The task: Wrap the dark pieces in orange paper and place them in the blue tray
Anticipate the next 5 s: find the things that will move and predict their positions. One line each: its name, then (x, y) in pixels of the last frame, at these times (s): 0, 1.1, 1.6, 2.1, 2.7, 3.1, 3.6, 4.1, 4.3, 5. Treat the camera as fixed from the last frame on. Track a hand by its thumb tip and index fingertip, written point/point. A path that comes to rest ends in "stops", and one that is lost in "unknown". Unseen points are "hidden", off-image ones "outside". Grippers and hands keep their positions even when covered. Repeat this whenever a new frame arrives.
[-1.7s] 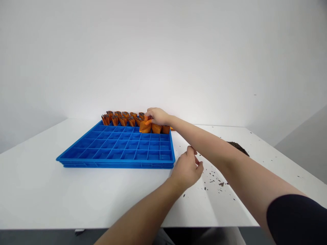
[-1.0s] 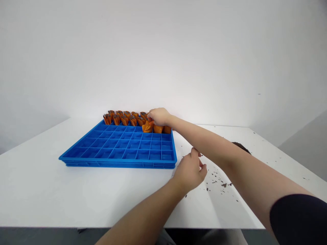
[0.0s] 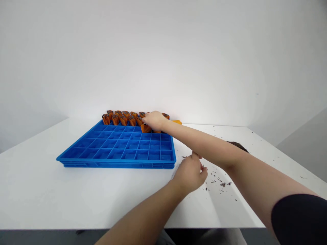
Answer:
left hand: (206, 169)/(202, 160) (205, 167)/(203, 161) (205, 162)/(203, 162) (205, 161)/(202, 159) (205, 160)/(205, 161) (206, 161)/(207, 163) (207, 164)/(208, 166) (207, 166)/(209, 168) stops
right hand: (150, 122)/(148, 124) (165, 115)/(165, 115) (219, 127)/(212, 128) (234, 127)/(229, 121) (241, 127)/(242, 118) (240, 127)/(243, 119) (235, 127)/(235, 120) (202, 125)/(200, 127) (185, 129)/(182, 124) (188, 125)/(186, 124)

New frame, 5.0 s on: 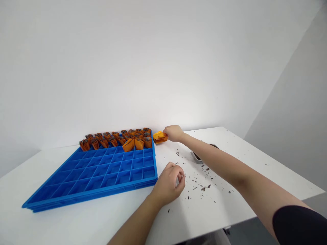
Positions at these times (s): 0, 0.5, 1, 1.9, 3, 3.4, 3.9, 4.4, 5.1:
orange paper wrapper: (161, 137) (173, 158) (177, 159) (179, 167) (175, 167) (174, 164) (177, 168) (176, 168) (171, 166)
orange paper wrapper: (158, 136) (161, 150) stops
dark square piece: hidden hidden hidden hidden (199, 148) (198, 143) (182, 156) (183, 161) (175, 157)
left hand: (183, 178)/(184, 178) (183, 179)/(185, 179) (179, 167)/(171, 155) (181, 170)/(183, 170) (176, 166)/(170, 171) (179, 163)/(170, 165) (182, 167)/(171, 166) (182, 167)/(171, 166) (180, 165)/(175, 161)
right hand: (168, 136)/(167, 136) (180, 157)/(179, 156) (184, 168)/(186, 161) (185, 167)/(183, 161) (200, 149)/(204, 143) (201, 143)/(204, 140) (188, 156)/(188, 153) (190, 160)/(191, 157) (183, 159)/(181, 157)

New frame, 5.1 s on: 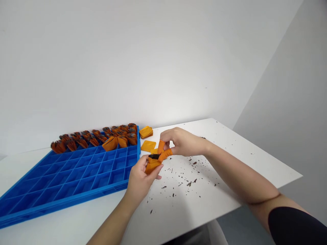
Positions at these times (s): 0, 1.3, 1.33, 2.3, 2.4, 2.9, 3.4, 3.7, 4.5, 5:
orange paper wrapper: (153, 165) (152, 160) (152, 160) (150, 160) (151, 157) (118, 143) (109, 146) (110, 146) (111, 144) (111, 144)
left hand: (162, 164)/(157, 159) (159, 160)/(154, 157) (159, 161)/(154, 157) (156, 159)/(150, 158) (156, 159)/(147, 154) (154, 165)/(151, 161) (152, 167)/(149, 165) (152, 167)/(147, 165) (155, 165)/(153, 166) (154, 163)/(152, 162)
right hand: (162, 158)/(161, 156) (160, 153)/(158, 154) (161, 154)/(157, 154) (156, 157)/(159, 156) (157, 152)/(159, 152) (116, 138)/(115, 140) (112, 141)/(112, 142) (112, 141)/(112, 142) (148, 128)/(148, 135) (158, 162)/(164, 155)

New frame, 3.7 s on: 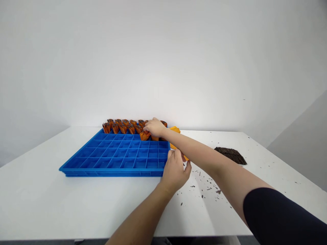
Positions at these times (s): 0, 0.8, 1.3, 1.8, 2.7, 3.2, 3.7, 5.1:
orange paper wrapper: (185, 159) (185, 159) (185, 153) (189, 149) (192, 158) (186, 160) (181, 158) (181, 159)
dark square piece: hidden hidden hidden hidden hidden hidden (214, 151) (217, 143)
left hand: (186, 162)/(184, 159) (189, 161)/(188, 161) (189, 159)/(187, 157) (188, 155)/(185, 152) (196, 158)/(199, 157) (194, 161)/(195, 162) (190, 158)/(184, 163) (196, 158)/(188, 158)
right hand: (148, 131)/(148, 132) (188, 126)/(183, 133) (187, 160)/(192, 155) (194, 150)/(194, 150) (198, 163)/(194, 161) (220, 142)/(229, 143) (210, 144)/(219, 141) (222, 141)/(221, 141)

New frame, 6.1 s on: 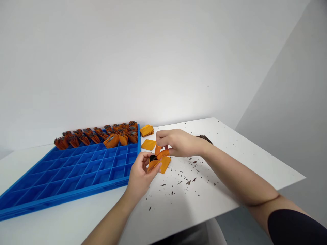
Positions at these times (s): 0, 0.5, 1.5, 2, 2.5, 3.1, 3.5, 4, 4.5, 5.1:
orange paper wrapper: (154, 164) (152, 161) (145, 151) (106, 142) (107, 144) (107, 143) (107, 144) (108, 145) (106, 145) (103, 145)
left hand: (162, 163)/(154, 156) (159, 160)/(151, 156) (158, 162)/(149, 156) (163, 174)/(158, 169) (162, 174)/(158, 169) (163, 176)/(158, 170) (164, 176)/(159, 171) (165, 177)/(160, 171) (164, 179)/(161, 172) (165, 180)/(162, 175)
right hand: (161, 154)/(160, 154) (156, 155)/(161, 155) (151, 143)/(150, 143) (108, 138)/(109, 137) (111, 136)/(110, 139) (112, 135)/(114, 136) (109, 134)/(111, 136) (110, 139)/(112, 140) (109, 142)/(108, 138) (111, 149)/(106, 146)

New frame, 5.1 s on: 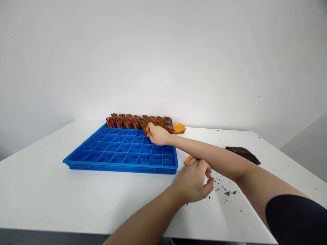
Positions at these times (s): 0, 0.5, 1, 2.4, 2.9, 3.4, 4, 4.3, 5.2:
orange paper wrapper: (147, 131) (147, 130) (147, 130) (163, 129) stops
orange paper wrapper: (188, 160) (188, 160) (188, 160) (221, 162) (224, 167) (220, 163) (236, 163) (230, 167) (233, 169)
left hand: (211, 181)/(209, 174) (210, 179)/(208, 173) (210, 180)/(209, 175) (198, 164)/(202, 162) (192, 163)/(198, 170) (199, 164)/(195, 168) (208, 164)/(211, 163) (204, 162)/(199, 168) (205, 165)/(201, 172)
right hand: (151, 135)/(148, 132) (153, 137)/(149, 133) (153, 137)/(149, 135) (211, 151)/(207, 147) (212, 169)/(209, 161) (204, 162)/(203, 162) (209, 163)/(208, 159) (225, 146)/(223, 141) (233, 148)/(238, 146)

